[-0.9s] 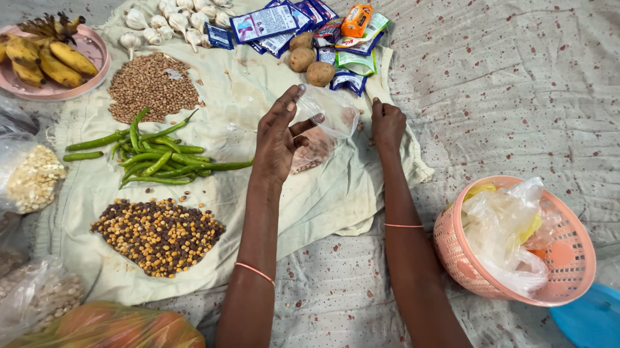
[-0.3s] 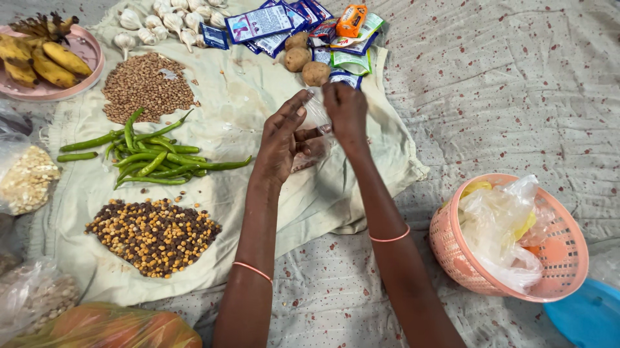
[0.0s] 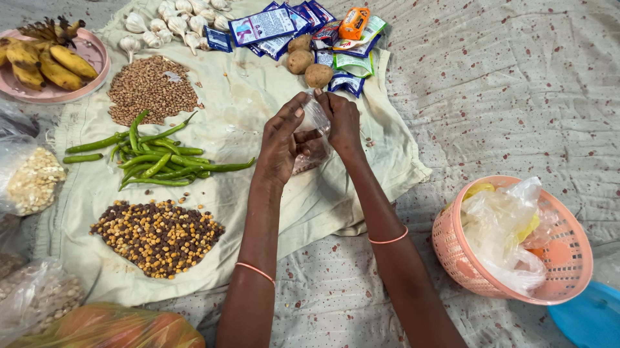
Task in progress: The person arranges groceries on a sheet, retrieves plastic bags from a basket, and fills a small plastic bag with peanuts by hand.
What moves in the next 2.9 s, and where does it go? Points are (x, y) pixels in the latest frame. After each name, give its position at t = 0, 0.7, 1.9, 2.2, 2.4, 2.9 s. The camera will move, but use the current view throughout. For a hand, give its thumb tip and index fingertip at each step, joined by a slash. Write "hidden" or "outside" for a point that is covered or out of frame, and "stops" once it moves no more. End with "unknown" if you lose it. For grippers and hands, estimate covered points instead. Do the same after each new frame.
small clear plastic bag of peanuts: (312, 135) (312, 137) (321, 131) stops
left hand: (298, 112)/(304, 95) (292, 108)/(298, 91) (298, 108)/(303, 90) (306, 111)/(297, 90) (317, 108)/(309, 90) (381, 189)/(383, 185)
right hand: (317, 91)/(321, 105) (327, 90)/(323, 107) (365, 149)/(368, 137) (367, 146)/(365, 143) (367, 145)/(367, 143) (367, 146)/(370, 146)

